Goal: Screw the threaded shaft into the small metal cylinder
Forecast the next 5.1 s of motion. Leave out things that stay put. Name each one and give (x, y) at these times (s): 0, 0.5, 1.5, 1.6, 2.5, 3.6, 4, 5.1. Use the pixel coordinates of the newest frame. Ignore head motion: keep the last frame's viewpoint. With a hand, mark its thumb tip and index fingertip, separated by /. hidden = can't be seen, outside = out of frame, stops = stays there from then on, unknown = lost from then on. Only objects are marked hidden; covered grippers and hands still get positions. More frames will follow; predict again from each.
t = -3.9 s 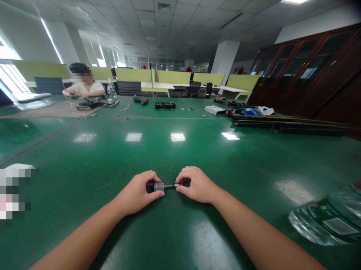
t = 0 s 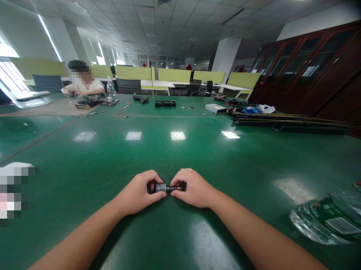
black coil spring: (179, 187) (182, 187) (185, 182) (183, 182) (176, 187) (179, 188) (180, 189) (188, 181)
right hand: (173, 194)/(172, 190) (175, 192)/(175, 190) (178, 187)/(177, 184) (176, 188)/(174, 183) (172, 194)/(168, 189) (173, 193)/(171, 190) (175, 194)/(173, 190) (184, 187)/(183, 185)

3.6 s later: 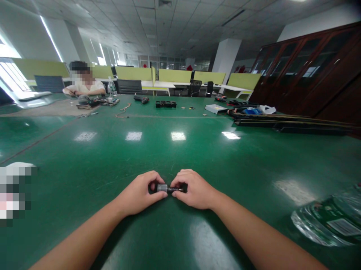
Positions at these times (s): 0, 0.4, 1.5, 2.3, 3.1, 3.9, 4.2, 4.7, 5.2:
black coil spring: (179, 189) (181, 189) (189, 182) (180, 187) (177, 188) (178, 189) (179, 189) (181, 188) (183, 187)
right hand: (174, 194)/(172, 191) (176, 195)/(174, 191) (184, 188)/(184, 185) (174, 191)/(170, 188) (171, 194)/(169, 191) (173, 196)/(171, 191) (173, 195)/(172, 191) (174, 194)/(174, 191) (177, 193)/(176, 190)

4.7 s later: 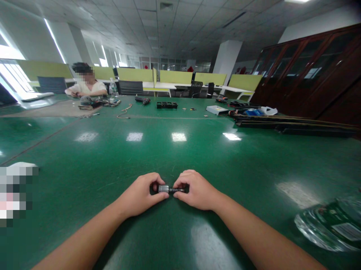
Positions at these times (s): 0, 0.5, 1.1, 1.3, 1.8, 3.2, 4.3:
black coil spring: (182, 190) (184, 189) (187, 187) (190, 182) (186, 185) (178, 191) (181, 192)
right hand: (175, 196)/(174, 192) (178, 195)/(177, 191) (182, 191)/(181, 189) (187, 186)/(186, 184) (180, 191)/(178, 187) (173, 197)/(171, 194) (174, 200)/(175, 195)

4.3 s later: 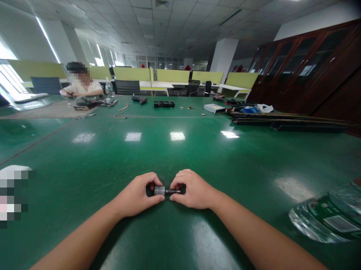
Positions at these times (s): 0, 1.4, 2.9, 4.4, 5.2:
black coil spring: (178, 191) (185, 184) (175, 190) (176, 190) (178, 190)
right hand: (171, 199)/(172, 194) (182, 189)/(181, 187) (168, 196)/(164, 191) (173, 196)/(170, 193) (173, 196)/(173, 192)

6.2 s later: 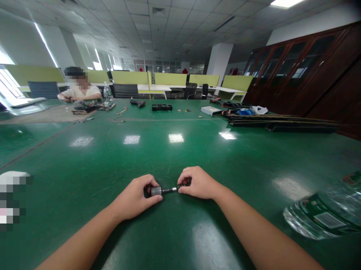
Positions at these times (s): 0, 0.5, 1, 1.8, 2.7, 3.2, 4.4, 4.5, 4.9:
black coil spring: (183, 184) (175, 191) (174, 191) (173, 190) (170, 191) (170, 191) (177, 190) (178, 189) (185, 184)
right hand: (180, 190)/(178, 187) (170, 197)/(165, 189) (169, 195)/(165, 192) (168, 195)/(164, 192) (165, 197)/(162, 194) (164, 197)/(163, 193) (172, 195)/(170, 192) (173, 195)/(171, 192) (184, 188)/(182, 186)

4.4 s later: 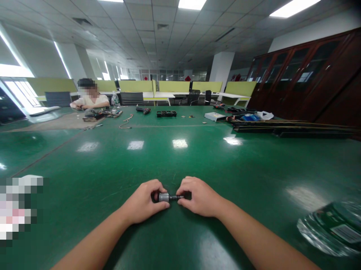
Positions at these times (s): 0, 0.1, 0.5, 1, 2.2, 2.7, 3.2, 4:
black coil spring: (184, 197) (185, 196) (192, 191) (189, 193) (181, 198) stops
right hand: (179, 202)/(177, 199) (180, 202)/(178, 199) (191, 195)/(189, 193) (187, 198)/(184, 196) (176, 205)/(172, 200) (175, 205)/(172, 200) (177, 204)/(173, 201) (181, 204)/(175, 201)

